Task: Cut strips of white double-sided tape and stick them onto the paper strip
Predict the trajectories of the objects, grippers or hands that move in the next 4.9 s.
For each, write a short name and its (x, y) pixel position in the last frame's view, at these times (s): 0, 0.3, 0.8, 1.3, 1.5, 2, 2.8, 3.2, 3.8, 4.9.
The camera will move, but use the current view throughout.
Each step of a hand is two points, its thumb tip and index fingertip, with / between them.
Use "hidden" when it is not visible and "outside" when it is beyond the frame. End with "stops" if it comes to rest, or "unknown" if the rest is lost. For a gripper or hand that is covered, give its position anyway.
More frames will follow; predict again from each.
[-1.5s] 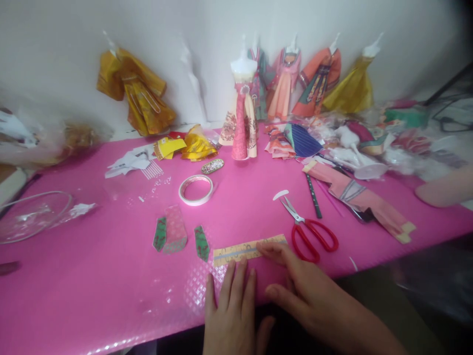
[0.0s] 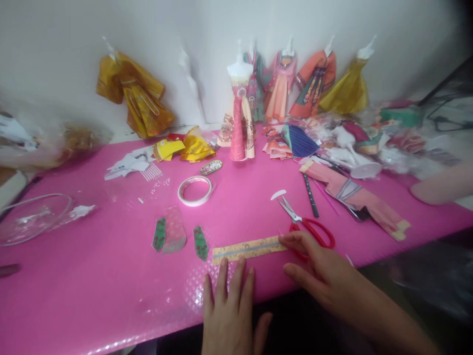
small white tape strip: hidden hidden (270, 238) (258, 246) (250, 252) stops
right hand: (283, 262)/(282, 240) (288, 254)/(287, 240) (297, 234)/(281, 239) (282, 239)/(262, 245) (273, 244)/(256, 253) (266, 244)/(250, 249) (266, 243)/(246, 251) (266, 243)/(246, 250) (265, 244)/(246, 251) (269, 242)/(249, 250)

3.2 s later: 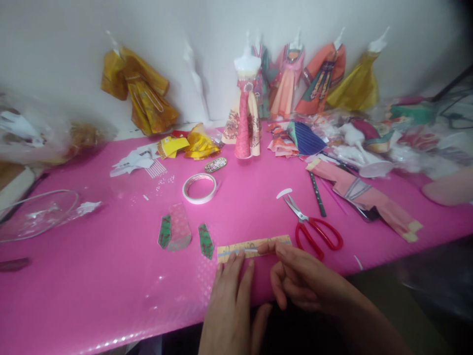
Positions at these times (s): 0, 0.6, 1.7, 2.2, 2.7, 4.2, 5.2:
left hand: (255, 298)/(250, 268) (256, 301)/(251, 268) (257, 298)/(256, 265) (256, 299)/(258, 262) stops

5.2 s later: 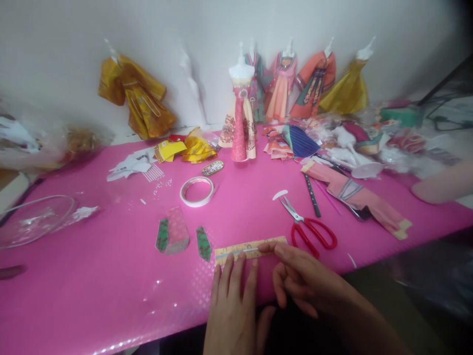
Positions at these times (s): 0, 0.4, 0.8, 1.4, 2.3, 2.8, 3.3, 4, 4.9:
small white tape strip: (251, 250) (253, 248) (243, 254) (240, 254) (239, 255) (239, 254) (241, 254) (242, 253) (241, 250)
left hand: (257, 301)/(255, 264) (258, 304)/(255, 267) (254, 306)/(251, 271) (253, 311)/(250, 272) (250, 308)/(251, 273) (237, 298)/(240, 266) (239, 299)/(245, 261) (241, 298)/(247, 260) (248, 298)/(247, 263)
right hand: (272, 245)/(254, 249) (276, 239)/(253, 245) (263, 244)/(242, 249) (260, 246)/(240, 254) (260, 245)/(239, 254) (260, 246)/(239, 255) (259, 247)/(239, 255) (259, 248)/(240, 253) (264, 266)/(246, 265)

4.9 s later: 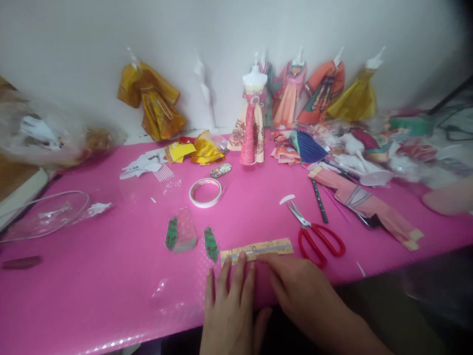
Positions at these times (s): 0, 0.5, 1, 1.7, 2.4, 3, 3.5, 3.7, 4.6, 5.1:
left hand: (254, 301)/(254, 265) (257, 304)/(257, 268) (259, 306)/(259, 267) (260, 306)/(258, 267) (255, 300)/(253, 266) (245, 295)/(244, 264) (247, 288)/(244, 264) (256, 286)/(252, 260) (256, 292)/(254, 264) (246, 291)/(251, 264)
right hand: (271, 268)/(253, 267) (259, 248)/(258, 255) (255, 248)/(254, 254) (255, 247)/(255, 253) (264, 265)/(246, 262) (271, 265)/(252, 258) (277, 263)/(261, 262) (278, 259)/(260, 252) (277, 260)/(263, 256) (278, 257)/(264, 254)

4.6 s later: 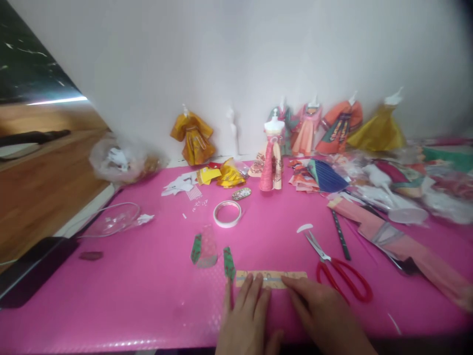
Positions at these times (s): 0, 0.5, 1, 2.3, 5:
white double-sided tape roll: (227, 213) (227, 213) (229, 212) (276, 302) hidden
red-handled scissors: (329, 263) (329, 263) (320, 250) (343, 284) (324, 264)
dark green dotted pen: (341, 235) (341, 235) (341, 235) (341, 235) (331, 217)
left hand: (271, 322)/(270, 290) (261, 317)/(267, 290) (231, 225)/(232, 221) (257, 276)/(253, 302) unknown
right hand: (294, 290)/(279, 284) (295, 287)/(280, 282) (319, 263)/(320, 271) (324, 304)/(312, 261) (342, 225)/(336, 216)

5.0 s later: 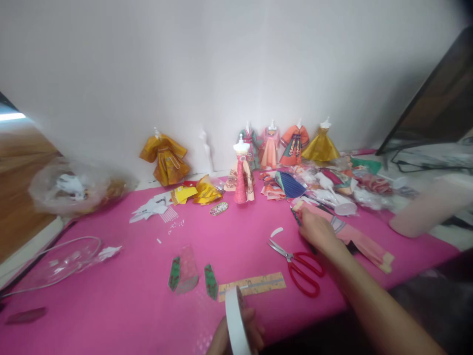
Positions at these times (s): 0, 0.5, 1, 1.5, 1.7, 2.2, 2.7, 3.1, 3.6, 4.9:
white double-sided tape roll: hidden hidden (242, 312) (255, 316) (256, 322) (247, 321) (245, 322) (245, 323) (245, 324) (247, 328)
dark green dotted pen: (298, 220) (300, 221) (304, 232) (328, 265) (317, 270) (305, 293) (304, 303) (306, 310) (305, 311) (308, 315)
right hand: (305, 225)/(301, 218) (305, 225)/(301, 220) (308, 229)/(300, 224) (320, 271)/(323, 277) (308, 287)/(303, 287) (277, 321)/(282, 322) (275, 328)/(278, 332) (274, 334)/(280, 346) stops

